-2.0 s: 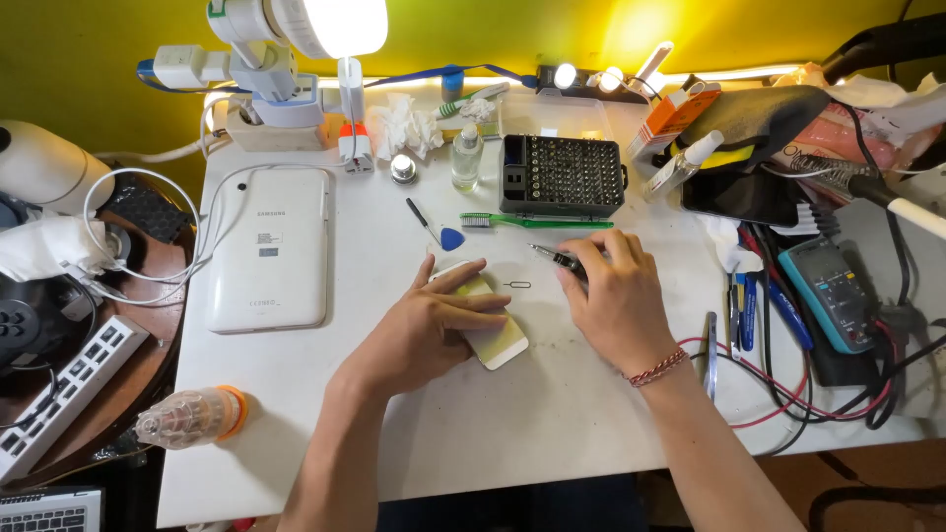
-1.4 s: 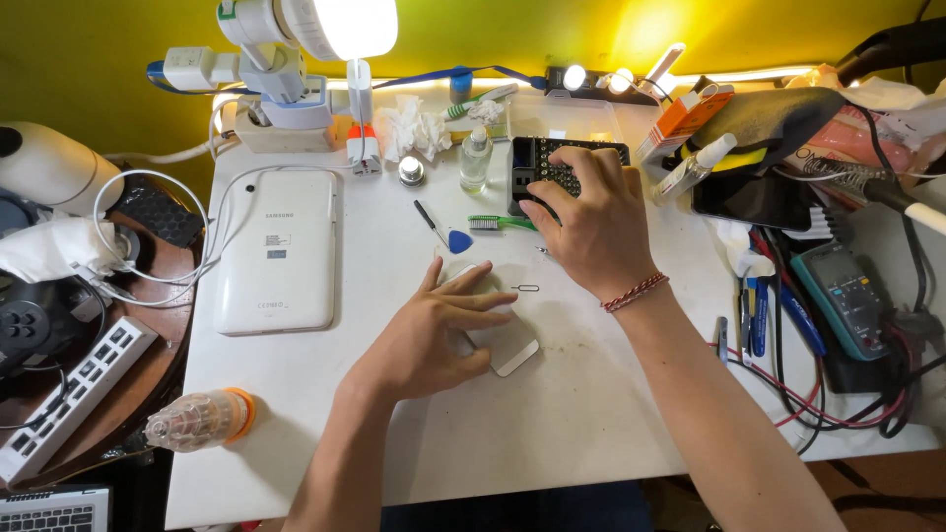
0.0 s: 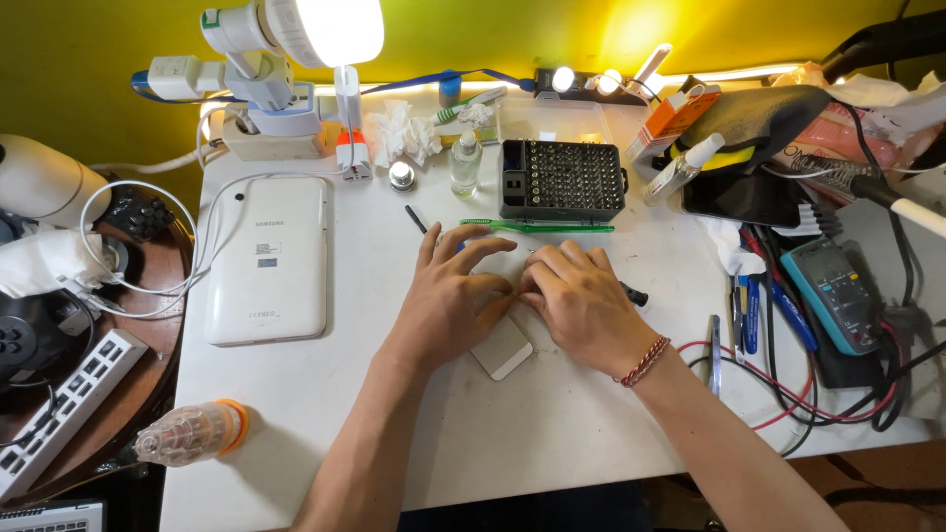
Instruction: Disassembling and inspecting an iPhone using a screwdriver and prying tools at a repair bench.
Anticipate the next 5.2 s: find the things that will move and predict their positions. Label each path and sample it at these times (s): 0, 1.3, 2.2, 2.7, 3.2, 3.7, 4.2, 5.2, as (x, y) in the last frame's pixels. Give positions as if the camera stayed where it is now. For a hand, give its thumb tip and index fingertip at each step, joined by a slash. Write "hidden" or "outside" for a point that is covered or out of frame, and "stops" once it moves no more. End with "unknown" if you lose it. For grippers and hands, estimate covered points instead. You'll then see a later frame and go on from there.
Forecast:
white and silver iPhone: (489, 331) (489, 331) (489, 331) (481, 327) (502, 327) (507, 329) (485, 287) (451, 267)
black precision screwdriver with metal bit holder: (610, 284) (610, 284) (580, 275) (540, 338) (564, 334) (562, 319) (573, 357) (483, 389)
left hand: (507, 305)/(513, 291) (503, 252)/(504, 239) (456, 267)/(452, 253) (512, 385)/(450, 281) (530, 382)/(493, 299) (514, 338)/(523, 310) (473, 294)/(493, 283) (445, 279)/(464, 274)
right hand: (520, 293)/(536, 291) (519, 171)/(517, 164) (574, 281)/(586, 263) (512, 333)/(523, 309) (533, 329)/(522, 322) (540, 307)/(521, 313) (575, 368)/(558, 308) (490, 362)/(480, 310)

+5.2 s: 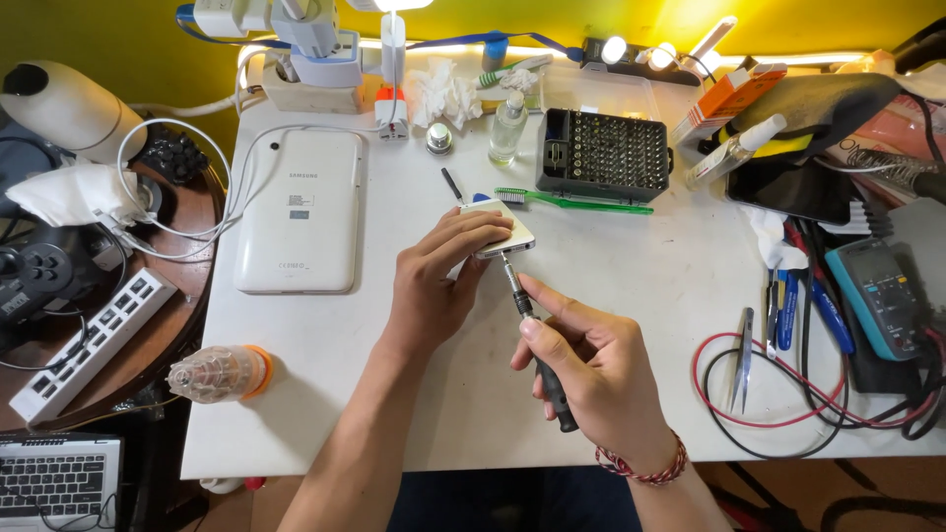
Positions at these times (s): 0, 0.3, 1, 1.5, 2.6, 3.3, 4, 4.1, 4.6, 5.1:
black precision screwdriver with metal bit holder: (538, 343) (540, 343) (541, 346) (542, 345) (580, 341) (574, 314) (592, 309) (588, 307) stops
left hand: (485, 242)/(505, 239) (490, 244)/(506, 239) (495, 246)/(510, 241) (494, 247)/(510, 241) (504, 257)/(523, 250) (496, 248)/(515, 248) stops
right hand: (527, 328)/(517, 277) (528, 326)/(516, 278) (533, 324)/(521, 280) (536, 324)/(522, 281) (562, 317)/(545, 313) (557, 308)/(565, 313) (573, 306)/(568, 294) (579, 301)/(596, 332) (569, 309)/(562, 286) (572, 298)/(575, 298)

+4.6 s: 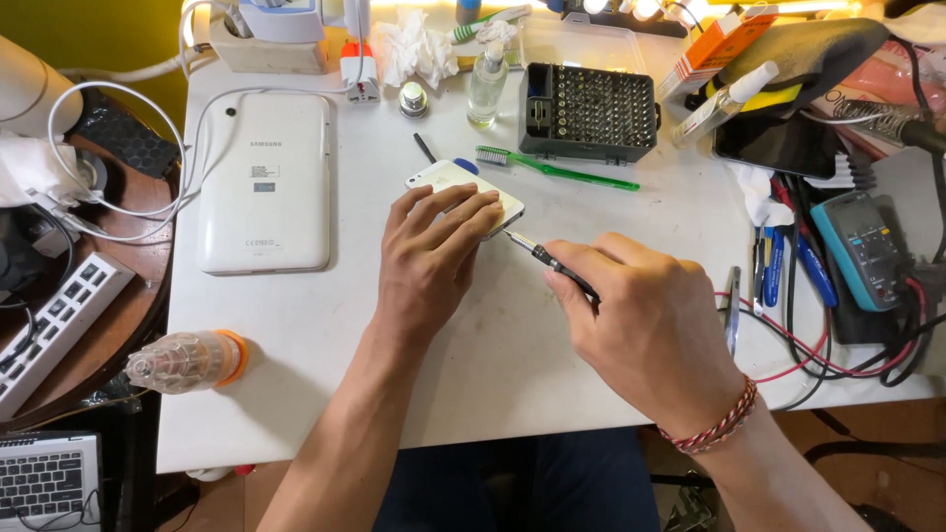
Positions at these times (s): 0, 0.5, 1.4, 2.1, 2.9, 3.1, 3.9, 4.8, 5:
black precision screwdriver with metal bit holder: (572, 278) (574, 271) (580, 270) (579, 272) (578, 275) (578, 271) (579, 276) (603, 281) (588, 268)
right hand: (556, 278)/(547, 254) (559, 266)/(561, 266) (563, 263)/(575, 277) (555, 271)/(585, 263) (552, 277)/(566, 259) (555, 273)/(565, 252) (554, 276)/(561, 257) (583, 281)/(587, 263) (573, 262)/(577, 256)

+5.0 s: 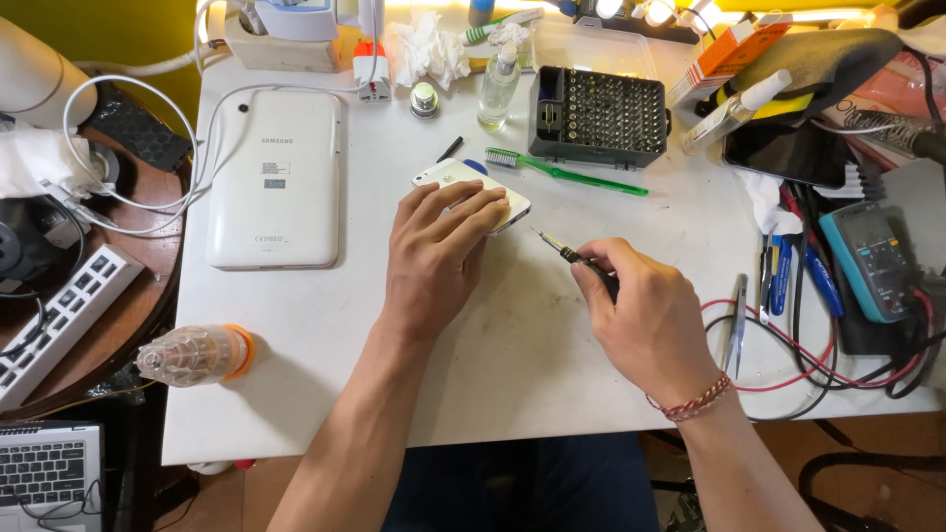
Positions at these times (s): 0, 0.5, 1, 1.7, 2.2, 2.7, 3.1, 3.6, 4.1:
left hand: (490, 216)/(509, 206) (487, 216)/(508, 205) (485, 217)/(506, 204) (480, 213)/(501, 197) (482, 214)/(503, 200) (484, 215)/(505, 201) (480, 208)/(501, 207) stops
right hand: (581, 265)/(585, 260) (575, 279)/(534, 239) (589, 282)/(547, 227) (567, 251)/(553, 227) (565, 249)/(552, 229) (565, 250)/(552, 231) (569, 259)/(554, 239) (565, 258)/(560, 237) (558, 263)/(569, 246)

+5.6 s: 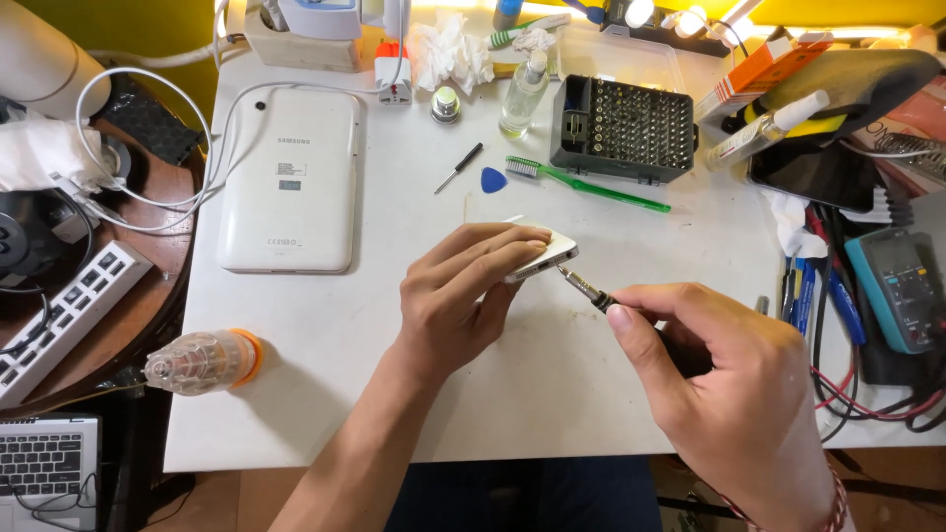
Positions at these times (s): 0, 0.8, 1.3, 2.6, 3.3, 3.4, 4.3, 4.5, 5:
white and silver iPhone: (517, 250) (505, 226) (501, 193) (486, 181) (498, 205) stops
black precision screwdriver with metal bit holder: (639, 325) (623, 288) (615, 256) (629, 267) (627, 278) (622, 280) (621, 265) stops
left hand: (515, 255)/(537, 249) (506, 226)/(526, 216) (507, 198)/(521, 191) (521, 202)/(529, 197) (513, 220)/(532, 219) stops
right hand: (620, 315)/(618, 310) (599, 273)/(598, 268) (595, 235)/(594, 234) (605, 262)/(590, 231) (602, 271)/(614, 272) (599, 276)/(605, 266) (590, 261)/(613, 266) (585, 263)/(605, 257) (589, 260)/(621, 262)

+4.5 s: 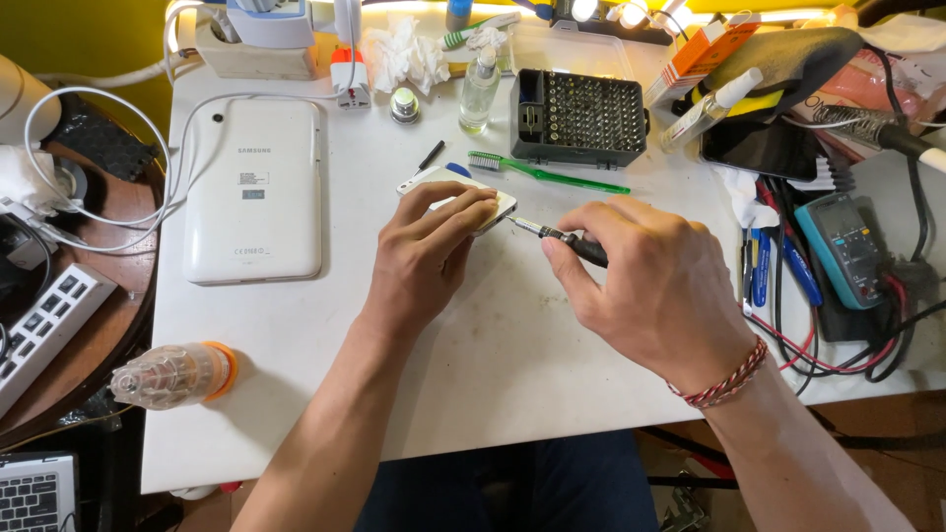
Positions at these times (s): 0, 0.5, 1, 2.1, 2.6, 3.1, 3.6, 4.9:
right hand: (547, 246)/(566, 239) (551, 243)/(582, 243) (544, 256)/(580, 237) (546, 255)/(598, 239) (551, 241)/(593, 255) (547, 251)/(574, 245) (557, 244)/(586, 258) (558, 245)/(606, 268)

